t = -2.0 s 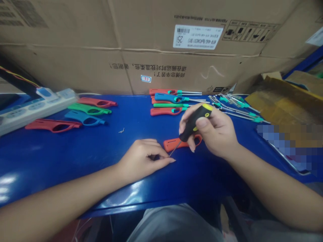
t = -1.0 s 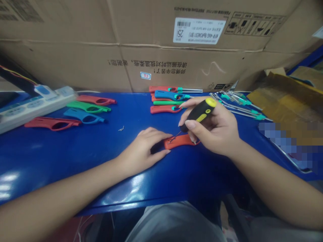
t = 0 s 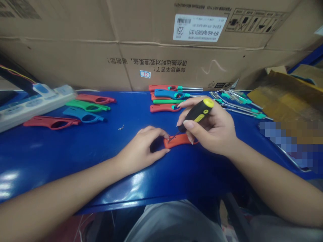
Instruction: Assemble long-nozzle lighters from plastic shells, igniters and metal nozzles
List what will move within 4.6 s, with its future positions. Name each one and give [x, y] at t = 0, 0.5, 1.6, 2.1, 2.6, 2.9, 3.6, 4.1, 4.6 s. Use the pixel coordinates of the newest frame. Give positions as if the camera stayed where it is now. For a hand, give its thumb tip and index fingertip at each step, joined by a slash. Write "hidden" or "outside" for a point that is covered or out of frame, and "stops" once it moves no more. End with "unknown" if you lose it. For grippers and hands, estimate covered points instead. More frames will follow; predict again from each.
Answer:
black and yellow screwdriver: [193, 116] [193, 117] [182, 114] [182, 118] [175, 118] [183, 119] [184, 122] [186, 122] [182, 122]
left hand: [168, 149]/[168, 141] [169, 150]/[169, 141] [171, 149]/[175, 134] [173, 154]/[177, 138] [173, 153]/[176, 141] stops
right hand: [181, 124]/[181, 108] [180, 125]/[181, 109] [182, 122]/[171, 92] [176, 122]/[169, 101] [179, 119]/[165, 100] [178, 125]/[169, 103] [182, 127]/[171, 106] [183, 127]/[170, 108] [185, 122]/[170, 104]

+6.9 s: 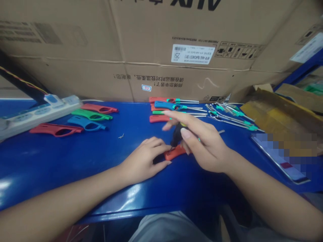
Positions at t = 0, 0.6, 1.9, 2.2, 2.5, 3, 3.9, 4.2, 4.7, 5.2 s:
black and yellow screwdriver: [177, 136] [175, 139] [181, 127] stops
orange long-nozzle lighter: [182, 149] [180, 153] [183, 150] [183, 149] [183, 149] [183, 149] [183, 149] [182, 149] [195, 115] [216, 111]
bunch of metal nozzles with teal collars: [231, 116] [231, 116] [221, 111] [231, 111] [237, 113] [246, 114] [240, 110] [243, 111] [254, 117] [254, 117]
left hand: [170, 161]/[173, 152] [170, 160]/[172, 155] [164, 156]/[167, 147] [163, 154]/[167, 146] [163, 154]/[168, 146] [164, 154]/[168, 146] [164, 153]/[168, 146] [164, 152]/[168, 144] [158, 140]/[162, 124] [159, 144]/[165, 132]
right hand: [181, 134]/[164, 121] [172, 146]/[165, 136] [209, 113]/[208, 111] [215, 115]/[218, 111] [219, 113]/[223, 109] [207, 108]/[208, 102] [223, 110]/[226, 107] [210, 111]/[210, 112] [192, 125]/[193, 120] [211, 114]/[217, 112]

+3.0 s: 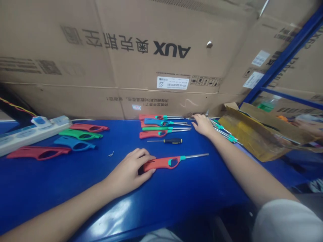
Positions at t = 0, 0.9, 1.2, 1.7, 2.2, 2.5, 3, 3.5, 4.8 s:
orange long-nozzle lighter: [170, 162] [169, 161] [169, 162] [179, 131] [198, 126] [198, 127] [198, 127] [198, 129] [198, 129]
left hand: [153, 169]/[157, 161] [153, 168]/[157, 161] [153, 167]/[157, 159] [147, 155]/[150, 141] [148, 159]/[154, 148] [149, 160]/[155, 150] [143, 155]/[151, 149] [90, 130]/[95, 126] [99, 132]/[100, 131]
right hand: [191, 123]/[192, 118] [204, 125]/[207, 122] [192, 127]/[193, 127] [178, 140]/[179, 135] [195, 128]/[200, 127] [196, 130]/[198, 127] [197, 127]/[198, 123] [191, 130]/[184, 129] [189, 131]/[184, 133]

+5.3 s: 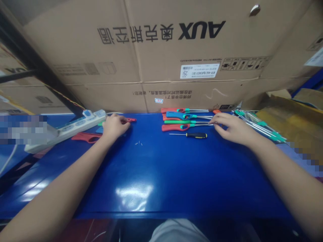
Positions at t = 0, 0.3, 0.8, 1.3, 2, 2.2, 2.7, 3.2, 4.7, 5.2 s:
red plastic shell half: [124, 119] [122, 114] [171, 140] [191, 160] [186, 150] [186, 149] [189, 164] [187, 162] [183, 158] [176, 158]
red plastic shell half: [124, 120] [122, 116] [171, 142] [190, 161] [186, 152] [185, 146] [183, 147] [177, 147] stops
igniter with white wires: hidden hidden hidden hidden hidden hidden hidden hidden [246, 100] [187, 132]
left hand: [127, 123]/[128, 122] [125, 116]/[125, 117] [171, 148]/[172, 148] [177, 165]/[187, 154] [174, 155]/[175, 147] [174, 154]/[175, 144] [173, 152]/[175, 145] [172, 158]/[180, 153] [173, 163]/[175, 158] [162, 161]/[167, 158]
right hand: [215, 125]/[209, 126] [215, 125]/[209, 126] [192, 157]/[185, 140] [199, 162]/[196, 166] [195, 161]/[201, 157] [196, 146]/[198, 147] [197, 158]/[210, 160] [195, 156]/[193, 150] [244, 108]/[245, 108] [199, 137]/[200, 137]

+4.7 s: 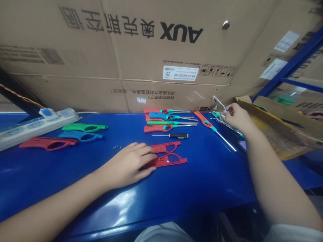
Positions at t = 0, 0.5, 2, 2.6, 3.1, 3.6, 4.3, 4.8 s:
red plastic shell half: [165, 161] [157, 162] [161, 167] [160, 168] [159, 165] stops
igniter with white wires: [220, 104] [169, 133] [164, 153] [165, 157] [164, 157] [165, 162] stops
left hand: [154, 167]/[157, 161] [143, 166]/[148, 162] [154, 160]/[155, 158] [152, 172]/[153, 163] [153, 169]/[151, 164] [152, 169]/[151, 165] [151, 162]/[153, 162] [150, 160]/[152, 162]
right hand: [218, 111]/[220, 111] [180, 139]/[181, 138] [180, 151]/[178, 151] [180, 155]/[179, 154] [180, 155]/[179, 154] [179, 157]/[179, 157] [179, 163]/[180, 165] [180, 162]/[178, 164]

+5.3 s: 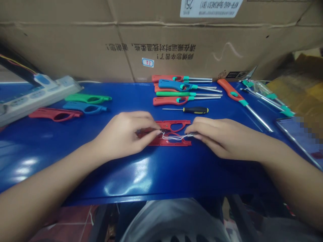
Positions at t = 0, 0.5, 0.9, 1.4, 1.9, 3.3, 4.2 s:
igniter with white wires: [174, 137] [174, 136] [175, 136] [175, 138] [174, 142] [174, 145] [177, 141]
left hand: [158, 132]/[160, 134] [160, 134]/[160, 134] [159, 134]/[160, 135] [160, 135]/[161, 134] [159, 137]/[161, 138] [158, 141]/[157, 144] [161, 144]/[164, 138]
right hand: [199, 137]/[185, 136] [206, 136]/[184, 134] [205, 136]/[183, 134] [205, 136]/[186, 137] [202, 140]/[185, 145] [195, 144]/[185, 146] [196, 140]/[194, 145]

